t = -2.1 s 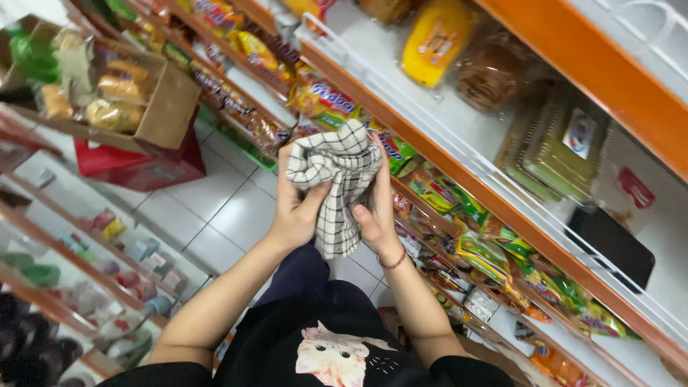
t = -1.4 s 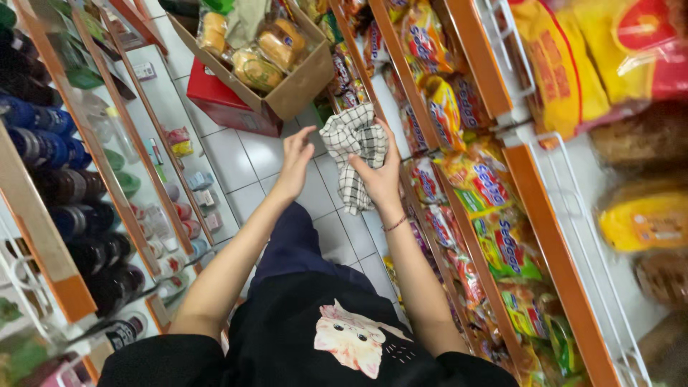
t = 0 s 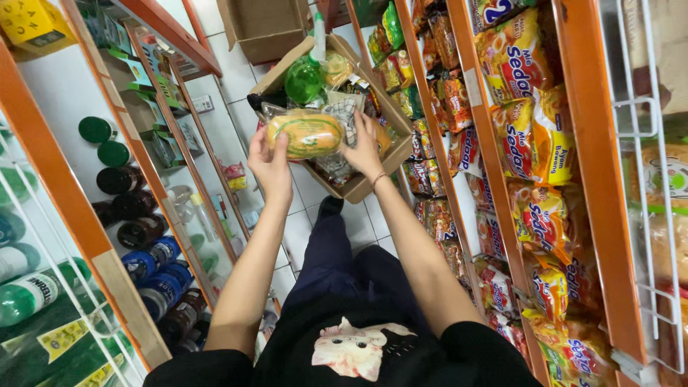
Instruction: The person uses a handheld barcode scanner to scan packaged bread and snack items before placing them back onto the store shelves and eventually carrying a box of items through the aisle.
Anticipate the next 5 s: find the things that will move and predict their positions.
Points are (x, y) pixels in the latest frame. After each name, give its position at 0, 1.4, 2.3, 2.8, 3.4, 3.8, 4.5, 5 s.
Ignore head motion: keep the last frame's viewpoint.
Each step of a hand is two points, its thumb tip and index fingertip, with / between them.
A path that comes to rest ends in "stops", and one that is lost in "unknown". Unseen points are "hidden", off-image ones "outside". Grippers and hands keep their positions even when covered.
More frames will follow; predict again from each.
black-and-white checkered cloth: (342, 120) (321, 175) stops
oval bread pack with green label: (304, 133) outside outside outside outside outside outside outside
left hand: (284, 135)/(273, 126) outside/(630, 351) outside outside outside outside outside outside
right hand: (337, 141)/(357, 109) outside/(683, 371) outside outside outside outside outside outside

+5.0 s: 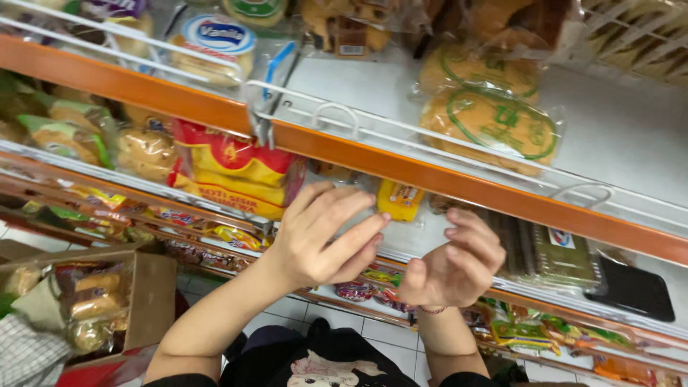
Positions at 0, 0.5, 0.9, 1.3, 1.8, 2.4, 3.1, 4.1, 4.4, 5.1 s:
pale green cloth: (41, 306) (41, 306) (41, 306) (41, 306) (50, 296) (48, 309) (10, 352) outside outside outside
chocolate-chip bread pack: hidden hidden hidden hidden hidden (111, 298) (114, 302) (39, 304) (39, 311) (103, 295)
golden bread pack with blue logo: (97, 296) (97, 296) (97, 296) (97, 296) (151, 288) (90, 279) (31, 285) stops
left hand: (376, 230)/(383, 214) (155, 295)/(142, 289) (107, 336)/(100, 331) (119, 316)/(91, 296) (115, 306)/(81, 286) (73, 319)/(71, 310) (23, 354)/(39, 342) (9, 327)/outside outside (3, 349)/outside
right hand: (416, 257)/(451, 249) (161, 290)/(163, 271) (74, 313)/(58, 305) (127, 280)/(121, 267) (169, 284)/(185, 269) (158, 278)/(156, 244) (124, 302)/(140, 282) (109, 283)/(102, 271) (138, 288)/(128, 263) (160, 281)/(158, 248)

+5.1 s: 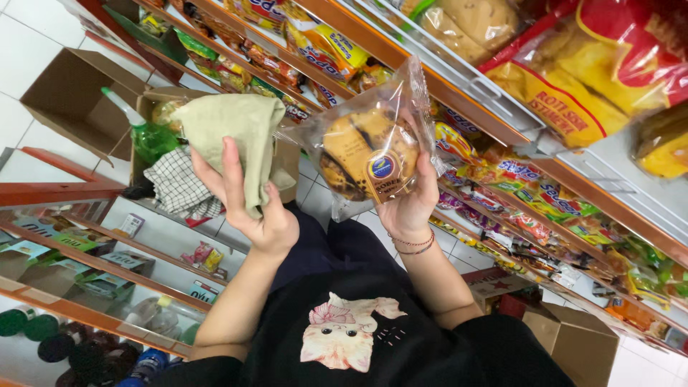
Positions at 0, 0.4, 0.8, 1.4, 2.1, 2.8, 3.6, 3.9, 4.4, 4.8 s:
black-and-white checkered cloth: (178, 183) (178, 183) (178, 183) (178, 183) (178, 183) (178, 183) (178, 183) (178, 183) (200, 184) (162, 169)
pale green cloth: (234, 134) (326, 147) (375, 120) (389, 185) (286, 111) (193, 105) (248, 156) (252, 145) (254, 157) hidden
chocolate-chip bread pack: (368, 153) (408, 162) (406, 176) (380, 127) (323, 151) (264, 141) (316, 102) (314, 127) (294, 140) (271, 163)
left hand: (271, 181)/(236, 144) (356, 201)/(341, 157) (396, 166)/(394, 130) (399, 222)/(401, 202) (279, 148)/(301, 97) (249, 138)/(213, 99) (270, 165)/(254, 146) (266, 159)/(241, 137) (240, 190)/(204, 166) (280, 178)/(234, 147)
right hand: (428, 153)/(401, 115) (455, 164)/(432, 123) (437, 172)/(406, 135) (458, 134)/(428, 94) (356, 139)/(357, 94) (291, 118)/(259, 107) (389, 74)/(343, 52) (340, 124)/(333, 92) (307, 145)/(306, 107) (282, 161)/(264, 138)

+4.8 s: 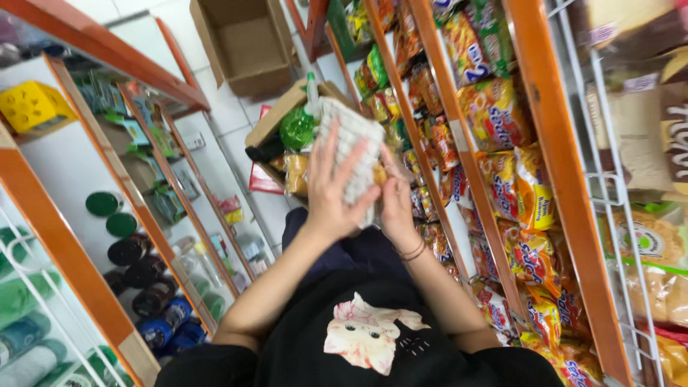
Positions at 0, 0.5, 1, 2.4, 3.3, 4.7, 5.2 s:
black-and-white checkered cloth: (349, 151) (384, 238) (379, 359) (341, 154) (336, 151) stops
chocolate-chip bread pack: (380, 172) (389, 142) (370, 163) (395, 178) (364, 181) (336, 174) (343, 183)
black handheld barcode scanner: (263, 153) (263, 153) (263, 153) (263, 153) (263, 153) (295, 148) (296, 141)
left hand: (378, 188)/(365, 143) (387, 222)/(402, 198) (347, 215)/(315, 149) (351, 167)/(337, 135) (300, 153)/(294, 139) (316, 190)/(304, 158) (309, 182)/(300, 153)
right hand: (389, 175)/(377, 143) (428, 161)/(391, 140) (417, 163)/(391, 131) (403, 185)/(407, 151) (375, 182)/(377, 163) (373, 176)/(357, 150) (359, 198)/(353, 157)

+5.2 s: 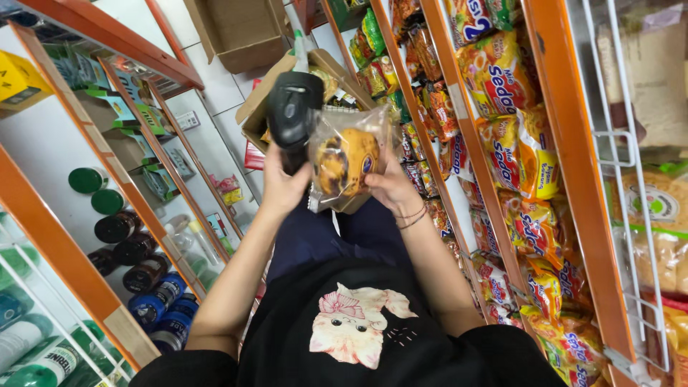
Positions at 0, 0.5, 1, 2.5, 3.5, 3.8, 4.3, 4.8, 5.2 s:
chocolate-chip bread pack: (347, 161) (375, 116) (375, 113) (400, 150) (581, 309) (658, 366) outside outside outside
black handheld barcode scanner: (294, 113) (316, 164) (356, 201) (334, 113) (309, 87) stops
left hand: (311, 161)/(300, 129) (330, 197)/(322, 180) (347, 228)/(347, 188) (349, 135)/(344, 116) (518, 279)/(540, 247) (609, 331)/(642, 317) outside outside outside
right hand: (364, 176)/(357, 134) (394, 130)/(391, 109) (407, 117)/(384, 108) (407, 165)/(413, 147) (543, 343)/(615, 308) (609, 377)/(667, 370) outside outside outside

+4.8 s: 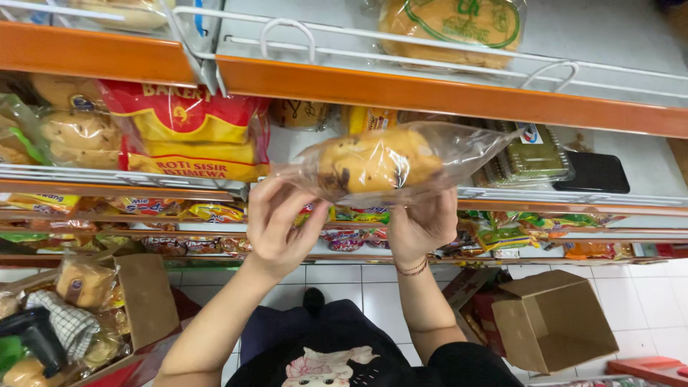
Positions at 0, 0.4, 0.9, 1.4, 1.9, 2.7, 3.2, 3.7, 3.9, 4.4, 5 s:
chocolate-chip bread pack: (376, 161) (353, 35) outside outside outside outside hidden hidden hidden hidden hidden
golden bread pack with blue logo: (27, 374) (27, 374) (27, 374) (27, 374) (27, 374) (27, 374) (27, 374) (27, 374) (72, 347) outside outside
left hand: (325, 197)/(311, 186) (271, 103)/(241, 76) outside outside outside (221, 110)/(211, 64) (143, 316)/(124, 306) (121, 350)/(105, 359) (131, 334)/(128, 339) (94, 363)/(94, 362) (14, 385)/(58, 338)
right hand: (399, 193)/(441, 180) (395, 94)/(437, 71) outside outside outside/(377, 7) (326, 83)/(338, 60) (85, 306)/(72, 301) (94, 311)/(88, 313) (108, 297)/(104, 298) (128, 295)/(121, 291) (107, 316)/(72, 293)

